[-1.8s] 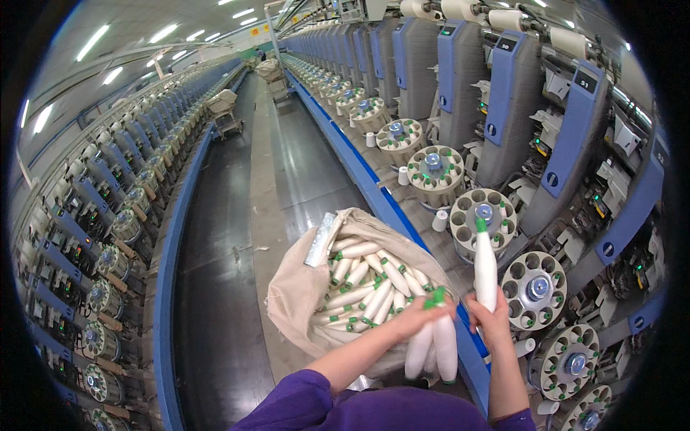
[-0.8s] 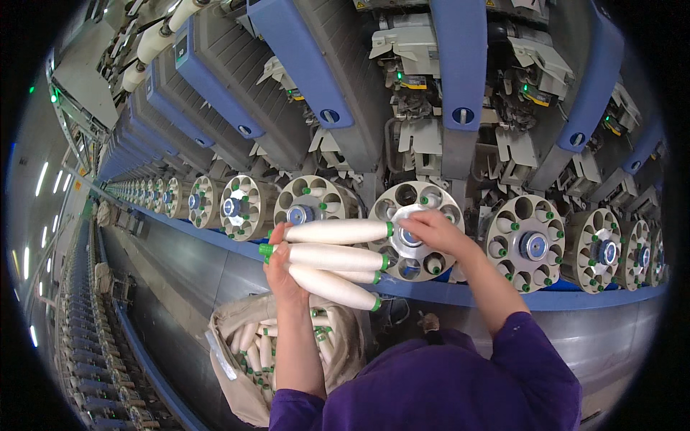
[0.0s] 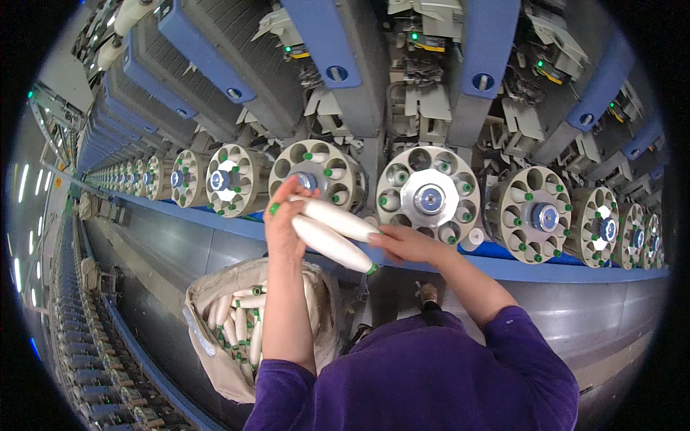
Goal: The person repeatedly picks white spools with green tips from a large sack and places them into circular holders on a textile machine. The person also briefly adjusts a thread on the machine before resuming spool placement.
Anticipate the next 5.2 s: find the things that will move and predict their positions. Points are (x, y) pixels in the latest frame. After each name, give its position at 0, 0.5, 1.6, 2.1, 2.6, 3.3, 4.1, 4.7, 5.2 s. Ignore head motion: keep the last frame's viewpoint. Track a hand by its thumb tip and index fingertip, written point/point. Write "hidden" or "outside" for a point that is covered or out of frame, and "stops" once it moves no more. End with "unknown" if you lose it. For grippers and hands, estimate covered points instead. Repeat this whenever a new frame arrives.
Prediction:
bunch of white spools with green tips: (330, 232) (312, 241) hidden (422, 241) stops
left hand: (301, 205)/(298, 180) (262, 231)/(252, 207) (434, 227)/(433, 225) (353, 226)/(355, 225) (413, 230)/(419, 243) (413, 205)/(415, 203) (346, 265)/(345, 260) (367, 278)/(367, 276) (355, 293)/(354, 288)
right hand: (382, 233)/(381, 234) (376, 249)/(382, 266) (434, 230)/(441, 236) (424, 185)/(426, 189) (423, 221)/(425, 231) (428, 160)/(421, 174) (423, 222)/(423, 203) (517, 151)/(519, 157) (390, 203)/(387, 187)

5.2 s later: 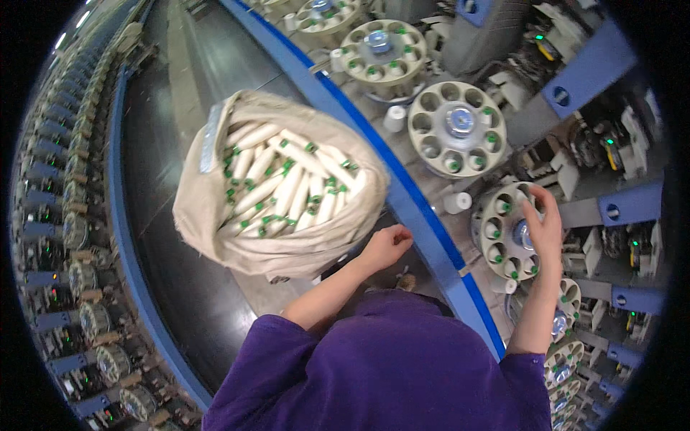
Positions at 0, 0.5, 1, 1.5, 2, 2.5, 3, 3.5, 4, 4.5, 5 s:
white spool with green tip: hidden hidden (333, 229) (464, 188) (386, 172) (328, 144) (148, 142) (117, 164) (129, 105) (159, 41) outside
bunch of white spools with green tips: hidden hidden hidden hidden (253, 162) (291, 163) (134, 175) (109, 187) (120, 120) (143, 53) (194, 7)
left hand: (408, 241)/(407, 235) (292, 187)/(288, 177) (283, 191)/(283, 177) (288, 188)/(287, 182) (264, 144)/(267, 138) (282, 113)/(294, 118) (108, 164)/(115, 152) (95, 180)/(96, 172) (102, 123)/(108, 116) (134, 49)/(142, 44) (186, 2)/outside
right hand: (517, 211)/(523, 198) (310, 228)/(314, 215) (338, 226)/(349, 218) (465, 225)/(445, 210) (370, 207)/(371, 186) (332, 162)/(331, 159) (296, 102)/(288, 122) (127, 172)/(132, 168) (174, 65)/(168, 70) (178, 49)/(176, 55) (210, 16)/(209, 22)

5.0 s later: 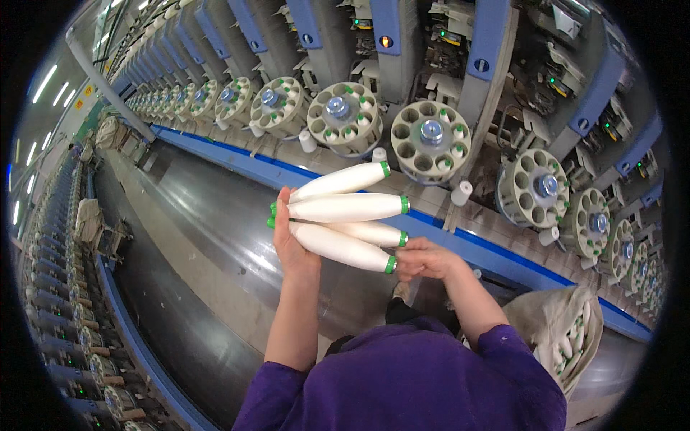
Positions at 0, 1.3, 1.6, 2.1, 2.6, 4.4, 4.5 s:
white spool with green tip: (337, 182) (401, 137) (401, 137) (401, 137) (401, 137) hidden hidden
bunch of white spools with green tips: (341, 224) (389, 119) (404, 134) (386, 140) (406, 137) hidden hidden
left hand: (276, 204)/(286, 188) (391, 127)/(387, 107) (406, 129)/(404, 109) (350, 113)/(350, 112) (439, 128)/(442, 139) outside outside
right hand: (407, 243)/(401, 253) (442, 115)/(438, 124) (444, 99)/(435, 107) (464, 139)/(454, 148) (436, 119)/(431, 129) unknown

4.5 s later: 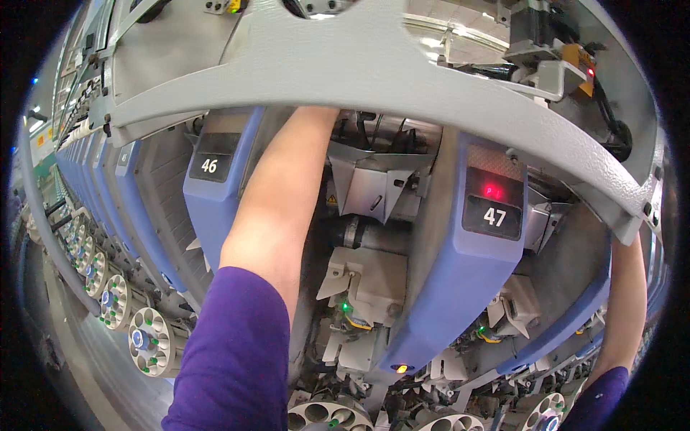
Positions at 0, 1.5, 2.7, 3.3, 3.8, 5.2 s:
left hand: (365, 62)/(360, 60) (377, 59)/(370, 57) (128, 311)/(143, 337) (251, 399)/(252, 381) (351, 73)/(346, 68) (44, 285)/(54, 299)
right hand: (622, 147)/(620, 129) (482, 58)/(475, 47) (479, 34)/(472, 26) (489, 59)/(482, 46) (501, 74)/(492, 59) (495, 43)/(490, 39)

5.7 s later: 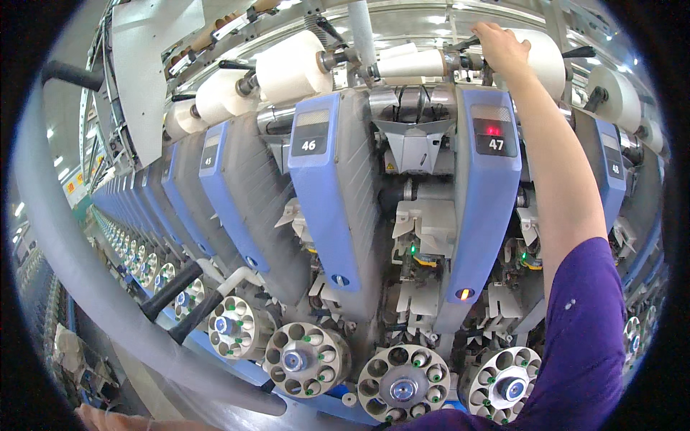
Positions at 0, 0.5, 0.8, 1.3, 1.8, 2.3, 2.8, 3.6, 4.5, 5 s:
right hand: (481, 40)/(475, 26) (384, 161)/(382, 172) (473, 39)/(441, 60) outside (577, 66)/(546, 97) (465, 292)/(471, 299) (465, 357)/(442, 365) unknown

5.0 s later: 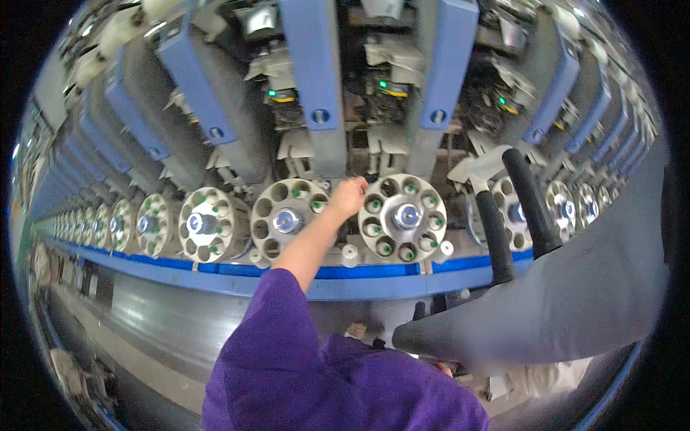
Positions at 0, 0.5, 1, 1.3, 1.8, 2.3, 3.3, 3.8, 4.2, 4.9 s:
white spool with green tip: (373, 205) (367, 192) (358, 192) (363, 205) (376, 223) (379, 216) (366, 210) (378, 233) (367, 191) hidden
left hand: (362, 195)/(365, 186) (366, 172)/(365, 172) (320, 145)/(334, 156) (331, 161)/(343, 170) (357, 177)/(376, 190) (344, 171)/(368, 167) (305, 145)/(308, 138) (321, 169)/(322, 179) (267, 103)/(285, 128) (437, 188)/(435, 173)
right hand: (427, 368)/(428, 367) (421, 318)/(416, 321) (421, 263)/(417, 276) (482, 255)/(470, 261) (406, 219)/(402, 219) (373, 240)/(396, 217) (368, 226)/(371, 218) (383, 230)/(364, 244) (364, 202)/(373, 185) (478, 282)/(483, 280)

